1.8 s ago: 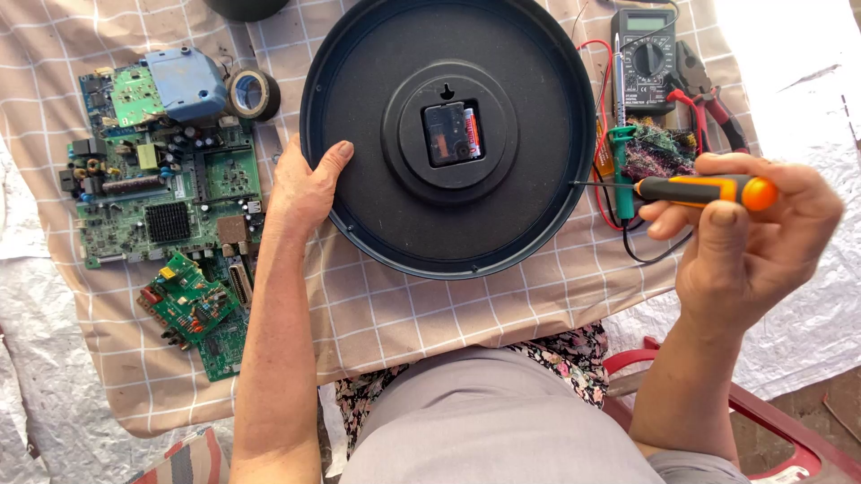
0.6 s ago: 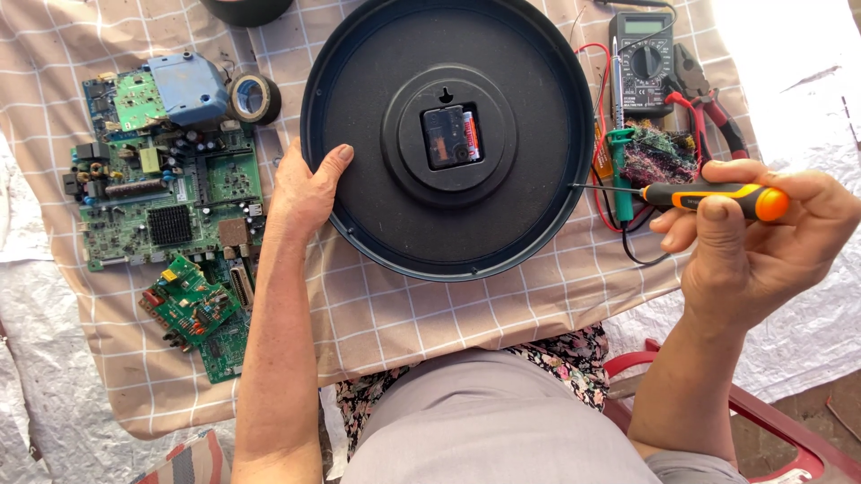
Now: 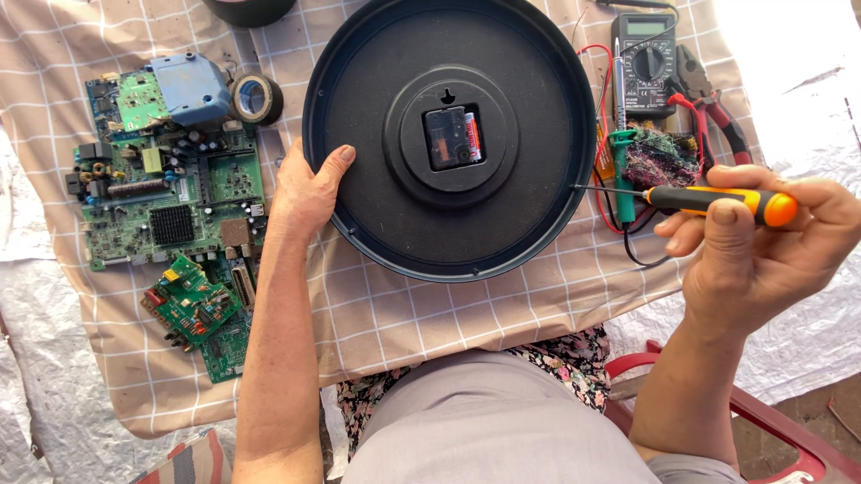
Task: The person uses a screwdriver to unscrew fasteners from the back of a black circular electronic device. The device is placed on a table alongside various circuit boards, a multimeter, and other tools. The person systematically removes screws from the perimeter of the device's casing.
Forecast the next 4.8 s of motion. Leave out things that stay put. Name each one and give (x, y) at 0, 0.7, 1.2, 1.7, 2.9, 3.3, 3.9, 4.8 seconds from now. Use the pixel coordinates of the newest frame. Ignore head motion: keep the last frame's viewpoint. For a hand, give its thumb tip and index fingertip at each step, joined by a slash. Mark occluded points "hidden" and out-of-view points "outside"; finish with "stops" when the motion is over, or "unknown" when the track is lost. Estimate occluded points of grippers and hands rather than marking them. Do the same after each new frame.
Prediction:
orange and black screwdriver: (697, 200) (688, 205) (691, 201) (695, 206) (578, 483) hidden hidden (736, 153)
right hand: (732, 196)/(781, 203) (715, 216)/(774, 172) (723, 205)/(777, 192) (707, 203)/(760, 199) outside unknown

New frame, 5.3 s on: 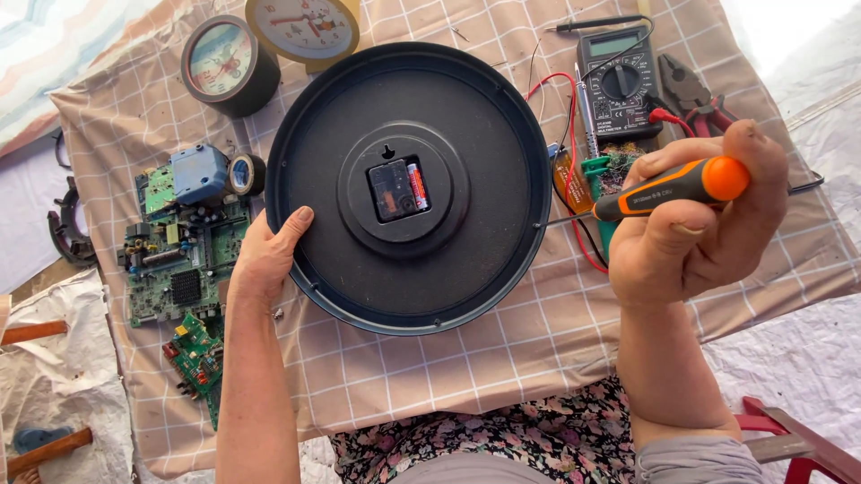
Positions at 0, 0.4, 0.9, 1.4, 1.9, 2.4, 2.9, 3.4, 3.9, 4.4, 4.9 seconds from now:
orange and black screwdriver: (652, 194) (643, 191) (648, 188) (633, 192) (516, 228) (567, 170) (598, 203) (547, 209) (586, 222) (594, 220) (591, 227)
right hand: (699, 214)/(745, 133) (686, 205)/(728, 128) (699, 204)/(736, 123) (668, 211)/(704, 137) (501, 254)/(507, 207) (553, 177)/(568, 135) (579, 233)/(652, 176) (559, 224)/(552, 189) (607, 242)/(568, 200) (570, 243)/(603, 204) (555, 257)/(596, 209)

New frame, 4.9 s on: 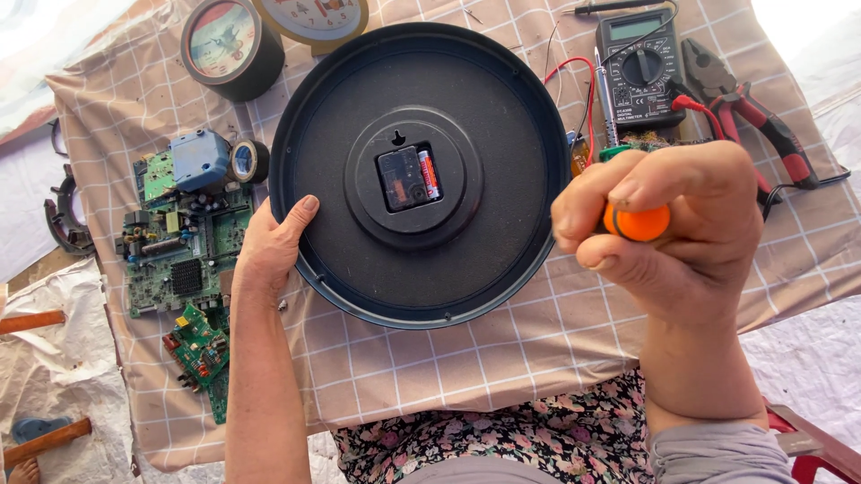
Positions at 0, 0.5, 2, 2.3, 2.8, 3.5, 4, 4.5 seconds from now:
orange and black screwdriver: (635, 219) (634, 218) (597, 233) (616, 251) (614, 234) (614, 238) (612, 241) (605, 234)
right hand: (593, 251)/(642, 199) (615, 250)/(642, 191) (633, 242)/(567, 216) (611, 290)/(619, 223) (609, 273)/(600, 210) (601, 279)/(619, 213) (615, 276)/(605, 216) (639, 241)/(574, 224)

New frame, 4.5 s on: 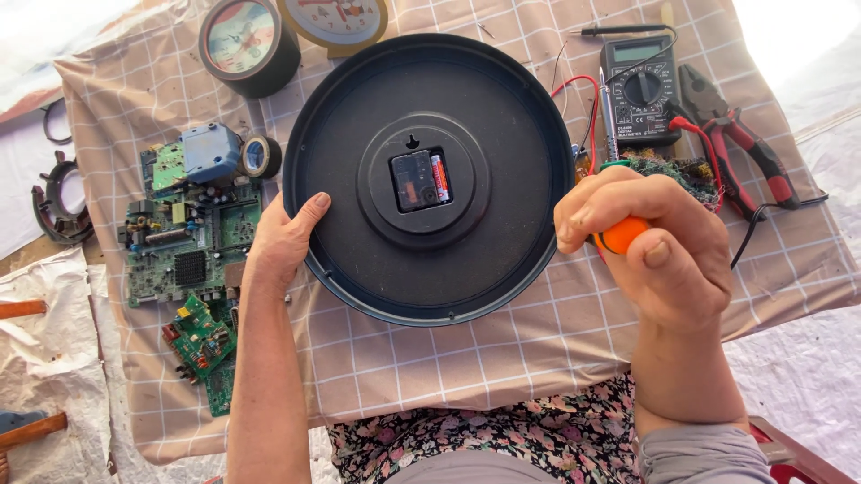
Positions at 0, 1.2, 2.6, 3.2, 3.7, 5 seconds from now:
right hand: (646, 242)/(586, 226) (706, 243)/(672, 199) (688, 271)/(651, 210) (677, 276)/(628, 206) (655, 270)/(631, 213) (683, 260)/(641, 184)

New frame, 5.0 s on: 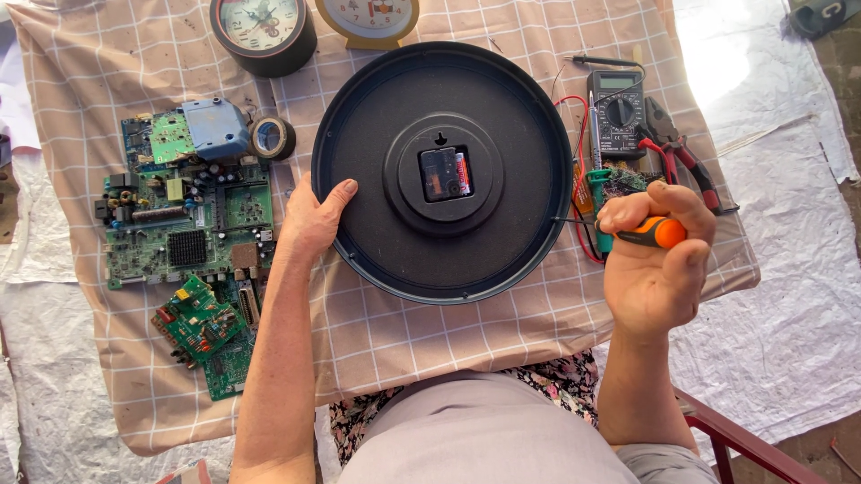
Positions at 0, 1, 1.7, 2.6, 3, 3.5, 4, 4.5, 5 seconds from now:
orange and black screwdriver: (642, 230) (631, 235) (635, 231) (623, 227) (633, 228) (634, 229) (632, 231) stops
right hand: (698, 246)/(662, 191) (649, 240)/(656, 221) (680, 254)/(645, 210) (646, 237)/(662, 216) (675, 242)/(647, 198) (691, 251)/(643, 198) (652, 239)/(648, 215) (633, 231)/(652, 223) (672, 232)/(632, 215)

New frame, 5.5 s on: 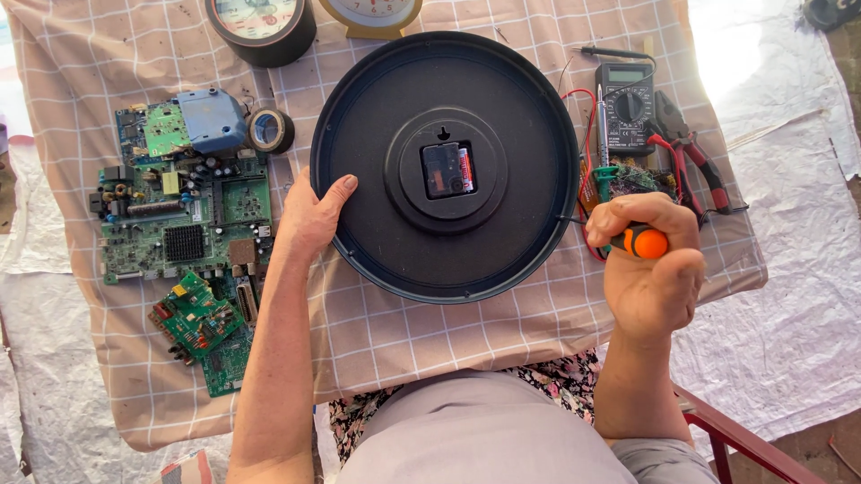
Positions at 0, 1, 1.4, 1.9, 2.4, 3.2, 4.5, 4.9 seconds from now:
orange and black screwdriver: (632, 241) (619, 241) (628, 232) (641, 231) (632, 234) (646, 229) (641, 228) (639, 233)
right hand: (689, 258)/(626, 214) (626, 249)/(636, 231) (663, 240)/(633, 219) (697, 252)/(657, 197) (638, 245)/(645, 222) (705, 238)/(656, 203) (689, 236)/(647, 205) (649, 253)/(658, 220)

